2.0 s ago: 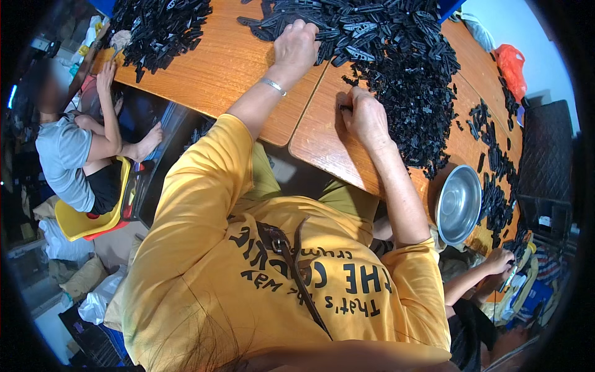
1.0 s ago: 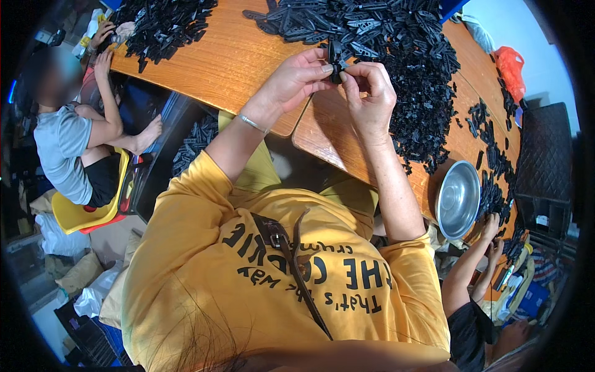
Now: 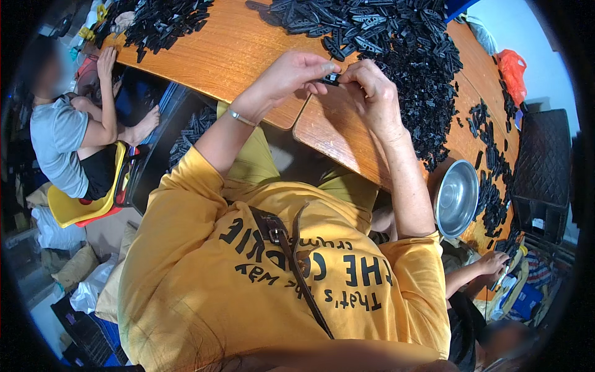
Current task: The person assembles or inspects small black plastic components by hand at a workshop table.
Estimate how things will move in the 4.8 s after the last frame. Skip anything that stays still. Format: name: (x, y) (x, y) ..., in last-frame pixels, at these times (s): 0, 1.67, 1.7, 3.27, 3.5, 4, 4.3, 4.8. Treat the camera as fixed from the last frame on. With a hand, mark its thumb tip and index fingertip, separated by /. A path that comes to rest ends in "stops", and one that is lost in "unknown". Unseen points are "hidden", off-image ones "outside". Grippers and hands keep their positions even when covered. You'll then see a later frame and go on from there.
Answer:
long black plastic shell: (331, 78) (328, 59) (329, 60) (319, 78) (261, 103) hidden hidden hidden
small black plastic insert: hidden hidden hidden hidden hidden (349, 87) (344, 91) (329, 72)
left hand: (329, 68)/(337, 72) (322, 62)/(325, 56) (321, 62)/(326, 56) (325, 89)/(331, 70) (264, 102)/(272, 91) (298, 33)/(298, 19) (302, 37)/(300, 24) (313, 60)/(321, 57)
right hand: (346, 83)/(346, 78) (338, 73)/(354, 76) (338, 70)/(352, 74) (314, 98)/(329, 93) (282, 118)/(295, 116) (351, 91)/(361, 89) (349, 98)/(355, 93) (323, 74)/(335, 75)

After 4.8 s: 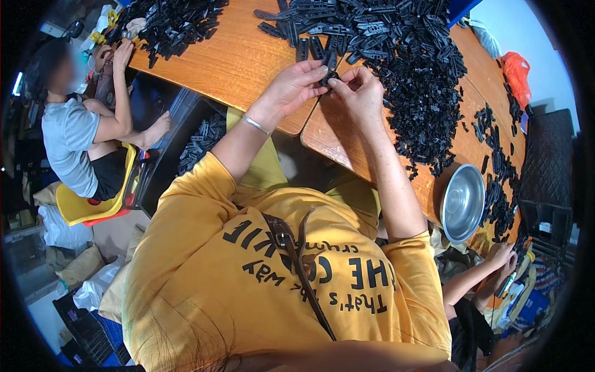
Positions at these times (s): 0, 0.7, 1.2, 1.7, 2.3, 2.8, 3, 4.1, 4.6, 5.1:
long black plastic shell: (328, 74) (331, 73) (331, 69) (326, 74) (319, 96) hidden hidden hidden hidden hidden
small black plastic insert: hidden hidden hidden hidden hidden hidden hidden (344, 90) (338, 78) (335, 77)
left hand: (321, 68)/(328, 64) (326, 73)/(332, 64) (330, 72)/(334, 62) (319, 61)/(334, 64) (319, 100)/(326, 90) (221, 112)/(224, 101) (285, 88)/(292, 76) (314, 76)/(316, 68) (321, 76)/(328, 70) (318, 76)/(326, 67)
right hand: (330, 82)/(342, 82) (342, 76)/(350, 77) (341, 78)/(348, 78) (340, 83)/(343, 78) (321, 109)/(330, 98) (375, 104)/(381, 97) (382, 107)/(385, 99) (348, 98)/(355, 94) (338, 87)/(342, 79) (339, 86)/(344, 80)

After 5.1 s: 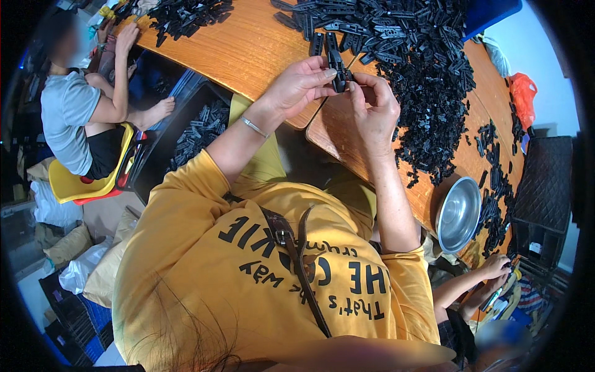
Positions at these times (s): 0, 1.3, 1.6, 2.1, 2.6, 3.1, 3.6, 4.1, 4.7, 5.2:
long black plastic shell: (337, 71) (303, 101) hidden hidden hidden hidden hidden hidden hidden hidden
long black plastic shell: (316, 45) (316, 45) (316, 45) (317, 39) (329, 60) (338, 67) (333, 79) (338, 79) hidden hidden
small black plastic insert: hidden hidden hidden (352, 92) (342, 77) (347, 70) hidden hidden hidden hidden
small black plastic insert: hidden hidden hidden hidden hidden hidden hidden hidden (374, 119) (355, 116)
left hand: (331, 71)/(340, 64) (306, 107)/(314, 95) (223, 111)/(231, 101) (325, 49)/(313, 36) (321, 56)/(328, 51) (331, 60)/(343, 55) (334, 64)/(346, 67) (336, 86)/(345, 72) (232, 83)/(235, 73) (334, 45)/(331, 33)
right hand: (352, 84)/(357, 79) (307, 114)/(316, 111) (332, 103)/(337, 99) (354, 97)/(358, 92) (342, 82)/(351, 84) (352, 77)/(357, 74) (353, 86)/(356, 82) (336, 92)/(350, 82) (375, 124)/(375, 116) (360, 123)/(360, 114)

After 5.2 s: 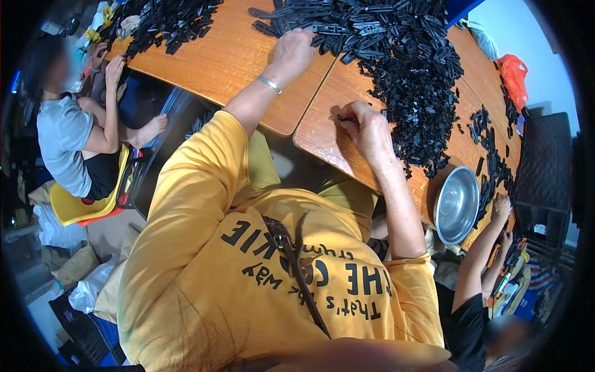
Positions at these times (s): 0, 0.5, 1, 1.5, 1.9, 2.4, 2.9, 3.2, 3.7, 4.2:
long black plastic shell: (317, 40) (321, 68) (327, 73) (322, 79) (276, 104) hidden hidden hidden hidden hidden
small black plastic insert: (342, 117) (333, 72) (338, 70) hidden hidden hidden hidden hidden hidden hidden
long black plastic shell: hidden hidden hidden hidden hidden hidden (289, 28) (316, 57) (319, 65) (316, 70)
small black plastic insert: hidden hidden hidden hidden hidden (359, 107) (347, 87) (336, 70) (329, 72) hidden
left hand: (316, 48)/(312, 36) (312, 66)/(323, 59) (326, 82)/(335, 61) (327, 88)/(332, 71) (274, 99)/(280, 94) (276, 40)/(283, 28) (293, 34)/(293, 25) (312, 59)/(320, 46) (320, 75)/(328, 58) (318, 84)/(326, 65)
right hand: (348, 123)/(346, 115) (336, 80)/(342, 78) (337, 79)/(345, 79) (319, 94)/(334, 84) (299, 118)/(314, 111) (362, 113)/(366, 105) (331, 104)/(341, 102) (336, 77)/(342, 76) (330, 81)/(336, 79) (325, 87)/(332, 86)

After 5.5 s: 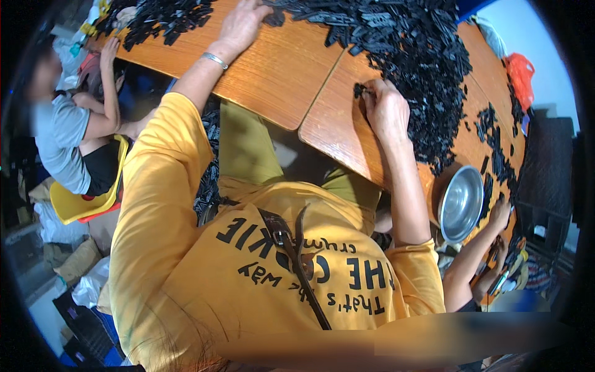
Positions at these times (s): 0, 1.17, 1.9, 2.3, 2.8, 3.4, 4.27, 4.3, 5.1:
long black plastic shell: (271, 18) (324, 68) (338, 71) (327, 88) (315, 104) hidden hidden hidden hidden
small black plastic insert: (366, 89) hidden (342, 81) hidden hidden hidden hidden hidden hidden
small black plastic insert: hidden hidden hidden hidden hidden (361, 88) (354, 64) stops
left hand: (262, 22)/(272, 10) (316, 65)/(329, 58) (327, 59)/(345, 59) (330, 68)/(343, 77) (315, 111)/(328, 96) (262, 78)/(262, 69) (327, 50)/(328, 50) (329, 51)/(330, 50) (334, 54)/(345, 42)
right hand: (371, 97)/(372, 90) (341, 89)/(356, 89) (351, 93)/(354, 88) (349, 98)/(351, 92) (317, 118)/(328, 107) (365, 92)/(364, 86) (355, 71)/(362, 69) stops

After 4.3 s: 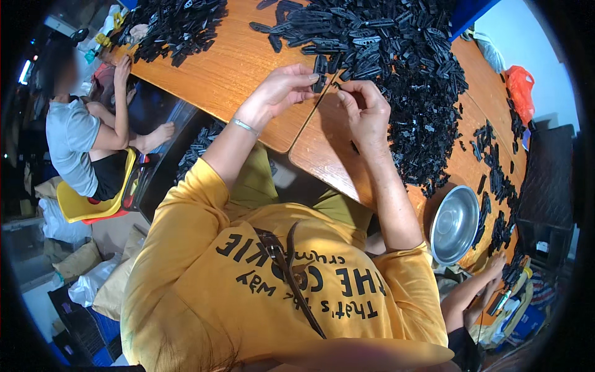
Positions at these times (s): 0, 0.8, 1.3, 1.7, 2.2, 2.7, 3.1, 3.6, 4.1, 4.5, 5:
long black plastic shell: (320, 73) (321, 79) (318, 86) (280, 119) hidden hidden hidden hidden hidden hidden hidden
long black plastic shell: hidden hidden hidden hidden hidden (309, 56) (296, 77) (304, 94) (307, 91) (306, 88) (302, 101)
small black plastic insert: hidden hidden hidden (353, 147) (350, 146) (328, 150) (324, 129) (317, 99) (318, 102) (313, 90) hidden
left hand: (315, 76)/(316, 75) (315, 79)/(327, 67) (320, 98)/(326, 82) (285, 125)/(290, 124) (269, 82)/(267, 69) (307, 60)/(305, 53) (299, 83)/(293, 68) (309, 101)/(313, 84) (304, 97)/(308, 78) (305, 94)/(310, 74) (306, 112)/(311, 90)
right hand: (339, 92)/(344, 90) (332, 92)/(337, 89) (321, 104)/(331, 100) (277, 145)/(293, 144) (355, 152)/(358, 144) (330, 157)/(335, 150) (322, 127)/(334, 128) (323, 104)/(329, 103) (321, 108)/(329, 107) (315, 98)/(321, 97) (303, 114)/(319, 107)

